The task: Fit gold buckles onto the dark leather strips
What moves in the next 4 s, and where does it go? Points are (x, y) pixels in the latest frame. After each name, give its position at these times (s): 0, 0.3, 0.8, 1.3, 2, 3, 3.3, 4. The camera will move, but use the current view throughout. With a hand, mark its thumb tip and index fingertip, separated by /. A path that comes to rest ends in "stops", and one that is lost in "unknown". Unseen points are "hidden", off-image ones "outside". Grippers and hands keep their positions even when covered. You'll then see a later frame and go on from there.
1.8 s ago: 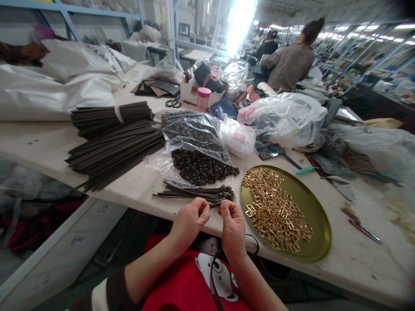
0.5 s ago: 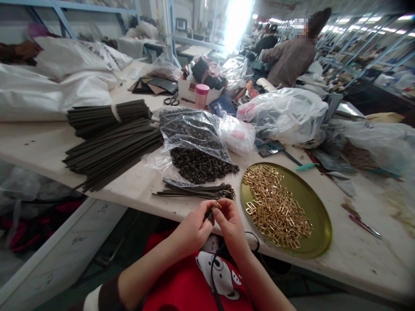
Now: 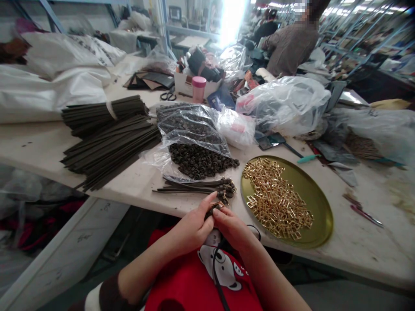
dark leather strip with gold buckle: (211, 211) (212, 213) (212, 212) (214, 214) (211, 218) (208, 225) (208, 225) (212, 216)
left hand: (214, 217)/(216, 193) (213, 220)/(219, 196) (210, 217)/(214, 194) (211, 220)/(216, 193) (209, 224)/(216, 196) (205, 229)/(210, 203) (206, 229)/(214, 205) (213, 220)/(209, 227)
right hand: (213, 212)/(205, 210) (213, 213)/(207, 208) (219, 208)/(210, 203) (221, 206)/(213, 206) (213, 221)/(204, 214) (217, 221)/(214, 224) (215, 220)/(212, 224) (217, 215)/(210, 211)

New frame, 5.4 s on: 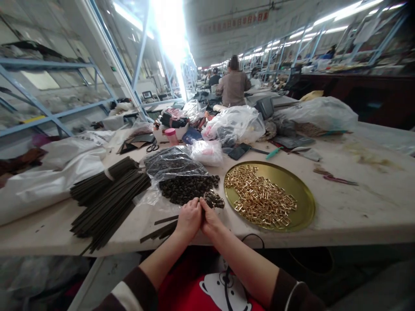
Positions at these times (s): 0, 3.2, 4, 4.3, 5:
plain dark leather strip: hidden hidden (131, 195) (151, 213) (184, 224)
left hand: (199, 208)/(202, 204) (141, 201)/(139, 196) (132, 198)/(132, 197) (138, 198)/(138, 201) (193, 232)/(197, 235)

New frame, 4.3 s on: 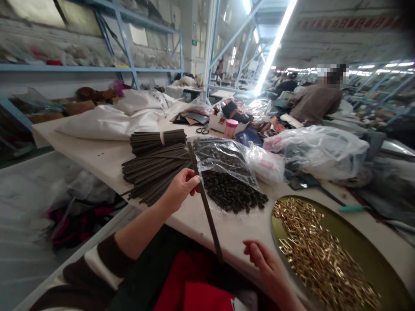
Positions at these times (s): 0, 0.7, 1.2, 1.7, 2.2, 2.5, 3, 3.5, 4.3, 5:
plain dark leather strip: (205, 200) (226, 229) (259, 247) (260, 251) (255, 244) (230, 215) (229, 230) (233, 235) (240, 249) (248, 245)
small dark leather loop: hidden hidden hidden hidden hidden hidden hidden (254, 205) (262, 237) (264, 242)
left hand: (199, 178)/(196, 180) (242, 250)/(243, 255) (260, 252)/(261, 256) (263, 255)/(266, 255) (228, 244)/(223, 248) (204, 194)/(201, 194) (244, 216)/(245, 215) (244, 227)/(250, 221) (254, 235)/(260, 242) (259, 245)/(257, 250)
right hand: (252, 248)/(242, 247) (264, 239)/(266, 252) (266, 236)/(260, 236) (272, 239)/(268, 236) (314, 247)/(311, 243) (280, 255)/(275, 254) (255, 211)/(252, 210) (256, 210)/(252, 208) (264, 240)/(258, 234) (268, 242)/(265, 241)

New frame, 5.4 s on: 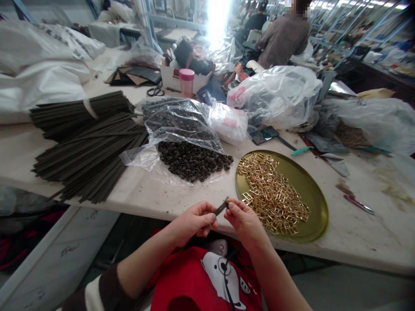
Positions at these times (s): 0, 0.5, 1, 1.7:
left hand: (217, 218)/(216, 216) (214, 213)/(214, 214) (211, 213)/(207, 221) (213, 210)/(211, 218)
right hand: (230, 204)/(229, 201) (227, 209)/(226, 203) (231, 206)/(228, 208) (228, 206)/(227, 212)

